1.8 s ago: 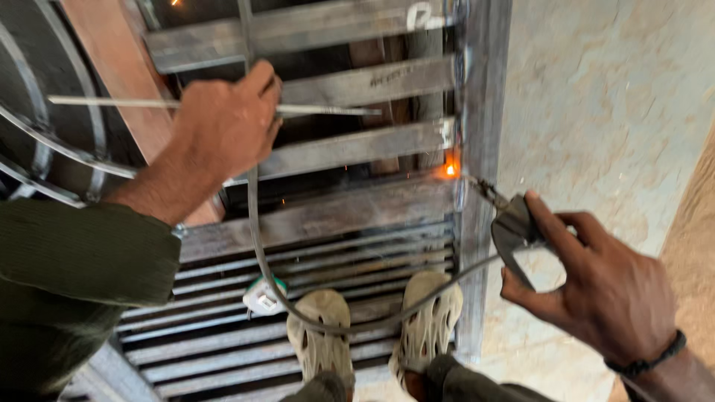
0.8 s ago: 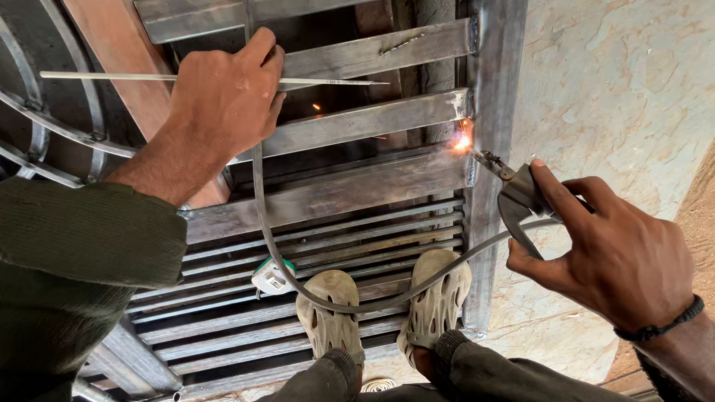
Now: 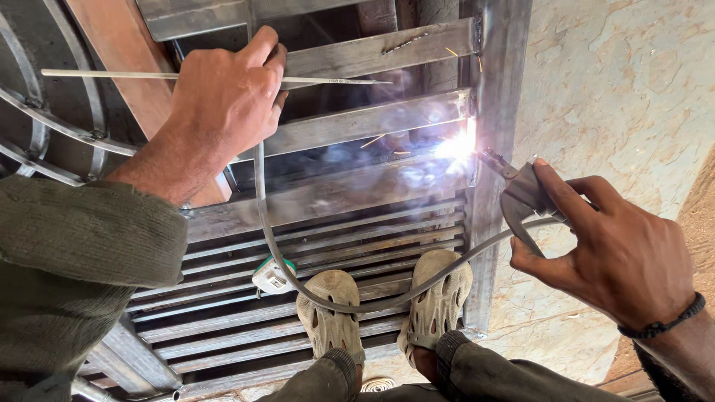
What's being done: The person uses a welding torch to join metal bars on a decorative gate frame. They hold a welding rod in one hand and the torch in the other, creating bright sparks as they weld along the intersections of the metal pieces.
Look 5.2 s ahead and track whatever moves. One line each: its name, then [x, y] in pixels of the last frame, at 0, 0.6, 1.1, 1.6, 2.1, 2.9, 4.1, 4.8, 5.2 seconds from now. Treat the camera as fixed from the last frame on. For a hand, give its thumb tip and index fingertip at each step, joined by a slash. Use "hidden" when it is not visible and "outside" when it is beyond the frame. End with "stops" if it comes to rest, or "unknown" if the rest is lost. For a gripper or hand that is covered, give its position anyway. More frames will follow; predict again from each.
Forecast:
black welding electrode holder: [527, 198] [526, 197] [534, 199] [530, 198] [529, 196] [525, 195] [570, 195] [534, 183] [297, 358]
thin spare welding rod: [217, 78] [216, 76] [220, 78] [219, 79] [220, 80] [216, 78] [227, 84] [161, 184] [129, 278]
long gray welding cable: [263, 207] [261, 206] [266, 206] [265, 206] [265, 207] [262, 207] [267, 231] [262, 223] [262, 223]
left hand: [281, 98]/[270, 56] [281, 97]/[269, 53] [285, 96]/[268, 56] [283, 98]/[271, 52] [284, 97]/[267, 53] [283, 99]/[266, 51] [267, 102]/[265, 81] [193, 198]/[161, 179] [166, 267]/[166, 259]
right hand: [514, 251]/[546, 166] [512, 249]/[542, 164] [524, 251]/[557, 170] [519, 252]/[545, 169] [515, 249]/[547, 167] [513, 244]/[542, 164] [532, 252]/[609, 161] [485, 263]/[538, 180] [331, 389]/[277, 342]

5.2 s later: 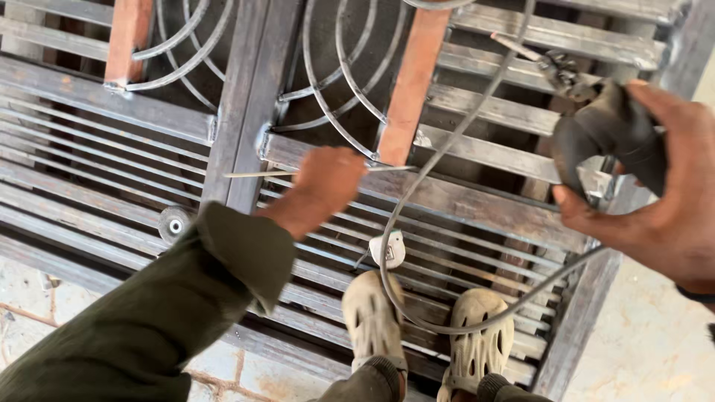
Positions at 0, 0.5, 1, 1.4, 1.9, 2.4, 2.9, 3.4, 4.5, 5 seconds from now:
black welding electrode holder: [603, 125] [524, 178] [484, 205] [467, 186] [469, 178] [469, 171] [498, 178] [475, 171] [471, 168] [470, 165]
thin spare welding rod: [321, 172] [542, 101] [354, 84] [357, 93] [360, 96] stops
long gray welding cable: [411, 192] [571, 144] [551, 88] stops
left hand: [346, 178]/[347, 175] [548, 117]/[552, 116] [379, 85]/[382, 82] [383, 91]/[383, 94] [381, 95]/[381, 97] [382, 97]/[381, 97] [381, 97]/[380, 100] [379, 95]/[377, 97] [381, 100]/[381, 95] [377, 103]/[377, 97]
right hand: [562, 190]/[626, 95] [527, 198]/[565, 129] [482, 230]/[489, 181] [463, 207]/[467, 160] [465, 208]/[471, 156] [462, 204]/[474, 152] [484, 189]/[489, 156] [471, 203]/[480, 155] [469, 199]/[478, 154] [470, 195]/[477, 150]

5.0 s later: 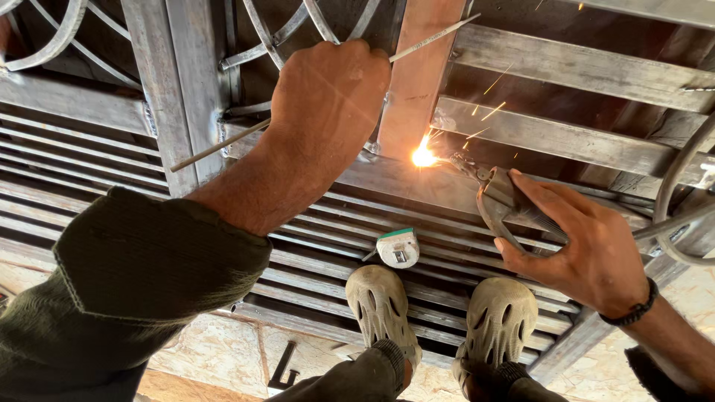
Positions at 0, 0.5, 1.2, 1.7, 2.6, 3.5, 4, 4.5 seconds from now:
black welding electrode holder: [507, 200] [509, 200] [508, 198] [524, 201] [514, 187] [617, 229] hidden hidden
thin spare welding rod: [326, 92] [329, 89] [329, 90] [325, 91] [322, 90] outside outside outside
left hand: [358, 94]/[357, 87] [371, 86]/[369, 80] [368, 95]/[370, 84] [361, 86]/[360, 84] [362, 86]/[363, 89] outside outside unknown
right hand: [502, 250]/[521, 175] [504, 248]/[524, 173] [499, 245]/[521, 169] [513, 248]/[543, 171] [489, 228]/[532, 162] [566, 270]/[680, 187] unknown

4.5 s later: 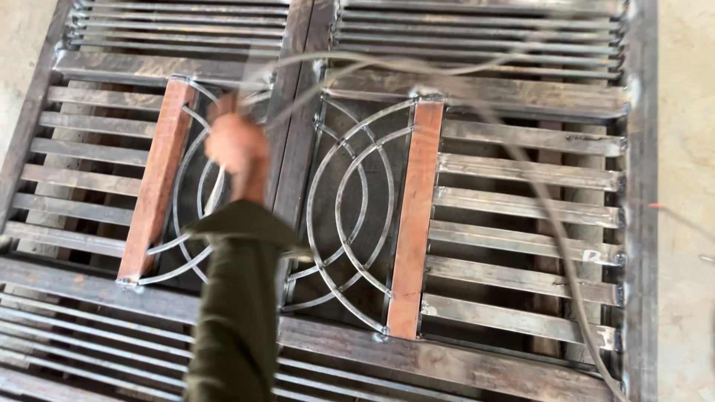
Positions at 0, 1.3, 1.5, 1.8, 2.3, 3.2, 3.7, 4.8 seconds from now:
black welding electrode holder: hidden [536, 258] [494, 225] [463, 205] [457, 205] [473, 202] [470, 208] [457, 209]
thin spare welding rod: [221, 173] [268, 261] [283, 262] [274, 284] [273, 284] [369, 234] [380, 218] [383, 213]
long gray welding cable: [374, 61] [445, 132] [450, 134] [447, 126] stops
left hand: [248, 113]/[233, 130] [293, 252]/[292, 249] [297, 262]/[293, 244] [299, 271]/[291, 248] [299, 273]/[290, 249] [382, 222]/[368, 215] [406, 211]/[376, 201] [402, 218]/[384, 201]
right hand: [621, 310]/[683, 260] [514, 276]/[556, 238] [470, 248]/[509, 213] [438, 219]/[481, 187] [433, 223]/[475, 187] [448, 226]/[490, 189] [444, 231]/[484, 191] [435, 233]/[473, 194]

